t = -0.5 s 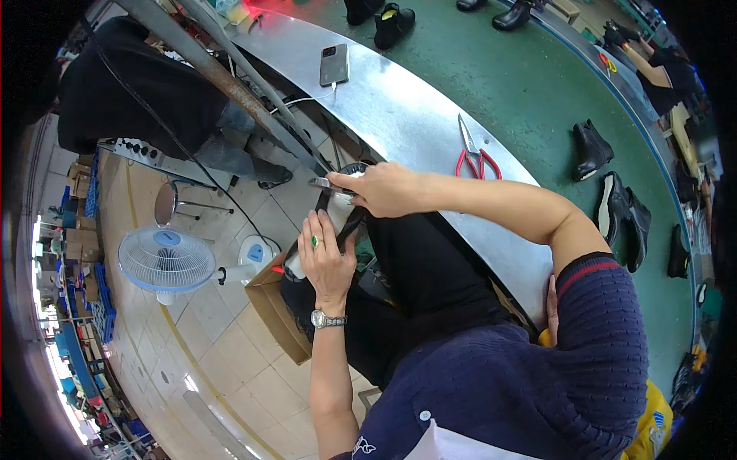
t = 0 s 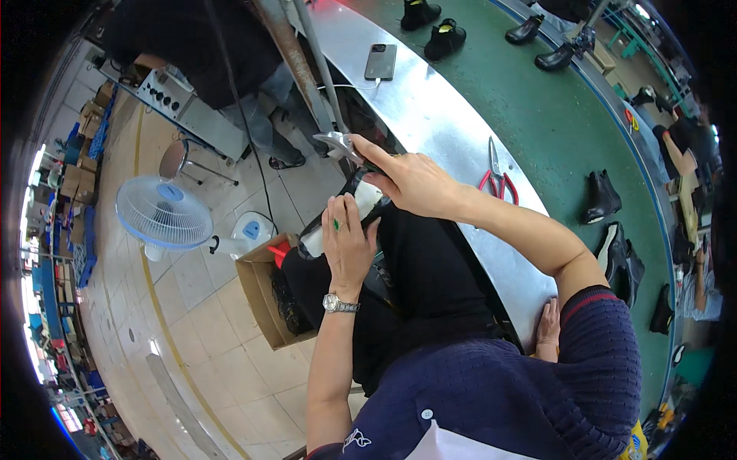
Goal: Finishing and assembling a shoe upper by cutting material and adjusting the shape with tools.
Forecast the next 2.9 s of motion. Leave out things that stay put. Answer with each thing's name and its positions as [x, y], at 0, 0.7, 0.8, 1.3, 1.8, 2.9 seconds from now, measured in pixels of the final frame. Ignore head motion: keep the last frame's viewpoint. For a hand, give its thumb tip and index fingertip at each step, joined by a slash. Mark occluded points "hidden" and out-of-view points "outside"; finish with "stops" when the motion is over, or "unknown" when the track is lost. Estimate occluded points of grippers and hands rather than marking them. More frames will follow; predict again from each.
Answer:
metal lasting pliers with dark handles: [360, 160] [372, 174] [372, 173] [358, 170] [386, 213] [343, 189]
left hand: [373, 220]/[348, 195] [380, 214]/[355, 194] [378, 215]/[352, 195] [379, 213]/[352, 193] [339, 214]/[318, 190] [351, 232]/[335, 214]
right hand: [372, 182]/[356, 137] [378, 190]/[360, 154] [389, 189]/[364, 157] [373, 188]/[352, 150] [377, 226]/[368, 213] [365, 218]/[337, 177]

